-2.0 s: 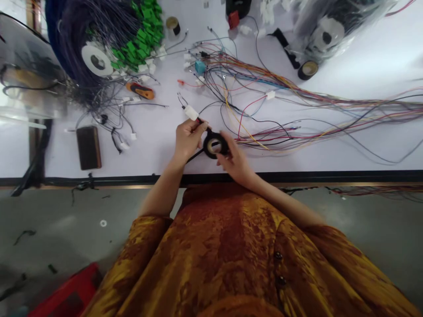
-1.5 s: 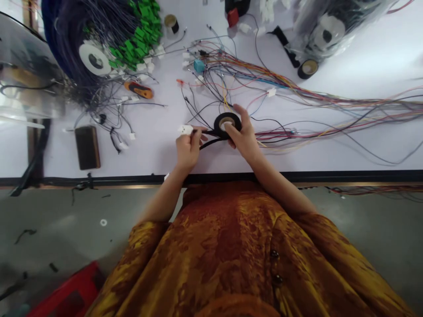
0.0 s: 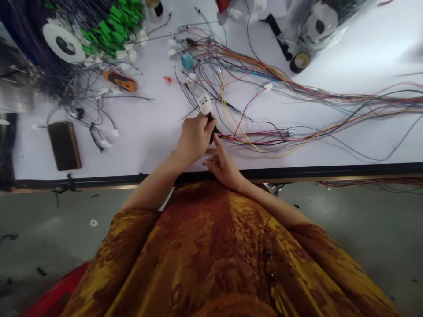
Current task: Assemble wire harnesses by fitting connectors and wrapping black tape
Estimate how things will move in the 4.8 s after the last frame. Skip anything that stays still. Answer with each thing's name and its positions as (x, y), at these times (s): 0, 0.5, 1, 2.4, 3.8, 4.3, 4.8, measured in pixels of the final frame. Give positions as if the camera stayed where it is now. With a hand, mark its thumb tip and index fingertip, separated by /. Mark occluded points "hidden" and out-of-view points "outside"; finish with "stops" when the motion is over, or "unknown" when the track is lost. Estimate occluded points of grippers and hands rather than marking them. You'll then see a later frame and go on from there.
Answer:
black tape roll: (213, 136) (207, 128) (232, 137) hidden (239, 132) (236, 138) (255, 124)
multicolored wire harness: (243, 139) (250, 140) (248, 137) (251, 143) (256, 145) (253, 145) (257, 147)
left hand: (218, 120)/(214, 127) (218, 151)/(224, 146) (203, 129)/(206, 130) (225, 125)/(226, 127) (223, 136)/(225, 135) (225, 136)/(225, 136) (225, 129)/(222, 135)
right hand: (208, 162)/(212, 136) (204, 127)/(205, 118) (232, 131)/(235, 115) (214, 150)/(216, 133) (237, 133)/(232, 118) (230, 144)/(231, 136) unknown

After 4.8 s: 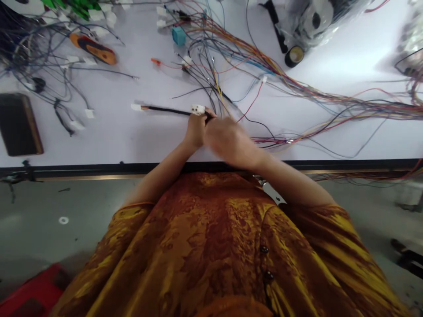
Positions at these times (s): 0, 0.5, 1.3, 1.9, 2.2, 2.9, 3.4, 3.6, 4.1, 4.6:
black tape roll: (247, 115) (269, 100) stops
multicolored wire harness: (248, 139) (234, 133) (232, 133) (231, 133) (231, 132) (232, 134) (225, 135) (227, 133) (227, 134) (230, 135)
left hand: (217, 119)/(214, 125) (207, 119)/(206, 124) (201, 120)/(202, 126) (196, 121)/(192, 130) (208, 132)/(209, 131) (206, 136)/(208, 136) (200, 140)/(209, 135) (199, 138)/(209, 134) (201, 136)/(207, 131) (204, 139)/(213, 133)

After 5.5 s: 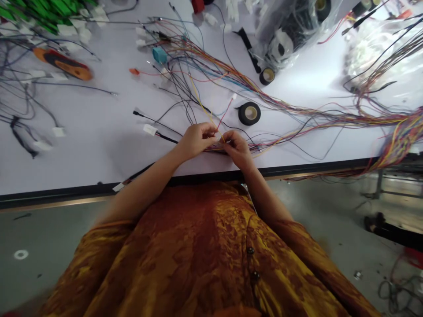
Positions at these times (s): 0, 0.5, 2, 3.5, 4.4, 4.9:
multicolored wire harness: (218, 148) (215, 150) (213, 148) (209, 147) (204, 150) (204, 149)
left hand: (218, 139)/(218, 132) (184, 113)/(186, 108) (202, 119)/(204, 117) (127, 118)/(134, 118) (127, 130)/(131, 125) (138, 137)/(139, 127)
right hand: (223, 144)/(223, 142) (224, 148)/(220, 147) (228, 129)/(225, 131) (171, 116)/(171, 116) (151, 126)/(155, 131) (143, 136)/(146, 140)

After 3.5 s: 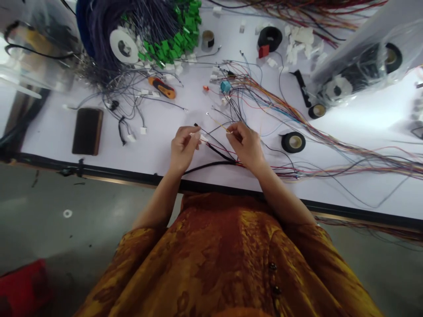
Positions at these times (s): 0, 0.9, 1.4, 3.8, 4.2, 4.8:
black tape roll: (293, 142) (293, 142) (293, 142) hidden (240, 134) (249, 152)
multicolored wire harness: (254, 166) (252, 168) (251, 167) (263, 162) (268, 163) (268, 166)
left hand: (199, 132)/(200, 131) (195, 140)/(196, 136) (202, 147)/(202, 139) (218, 138)/(212, 139) (222, 140)/(214, 139) (234, 138)/(232, 136)
right hand: (228, 135)/(227, 135) (212, 140)/(214, 145) (204, 146)/(204, 149) unknown

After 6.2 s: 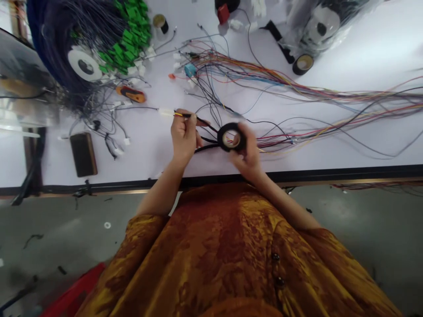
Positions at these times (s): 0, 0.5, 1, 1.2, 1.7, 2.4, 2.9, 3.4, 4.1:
black tape roll: (231, 138) (230, 121) (235, 135) (221, 140) (231, 131) (234, 152) (236, 167) stops
multicolored wire harness: (251, 144) (241, 142) (253, 143) (249, 142) (245, 143) (243, 145) (242, 146) stops
left hand: (194, 111)/(195, 115) (191, 130)/(194, 131) (218, 118)/(216, 124) (224, 128)/(225, 133) (215, 134)/(214, 135) (219, 134)/(214, 137) (205, 132)/(207, 136) (199, 153)/(199, 143) (203, 152)/(204, 148)
right hand: (229, 150)/(227, 130) (233, 116)/(233, 112) (232, 143)/(233, 123) (229, 145)/(228, 135) (231, 130)/(228, 110) (216, 154)/(217, 157) (218, 146)/(219, 138) (218, 147)/(216, 140) (233, 148)/(230, 145)

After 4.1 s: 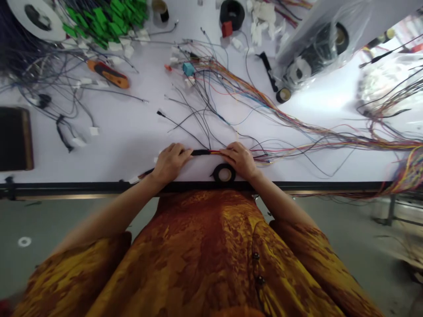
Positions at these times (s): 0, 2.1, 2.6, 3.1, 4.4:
left hand: (192, 155)/(192, 151) (187, 159)/(187, 151) (188, 160)/(188, 151) (223, 160)/(225, 152) (254, 140)/(261, 133)

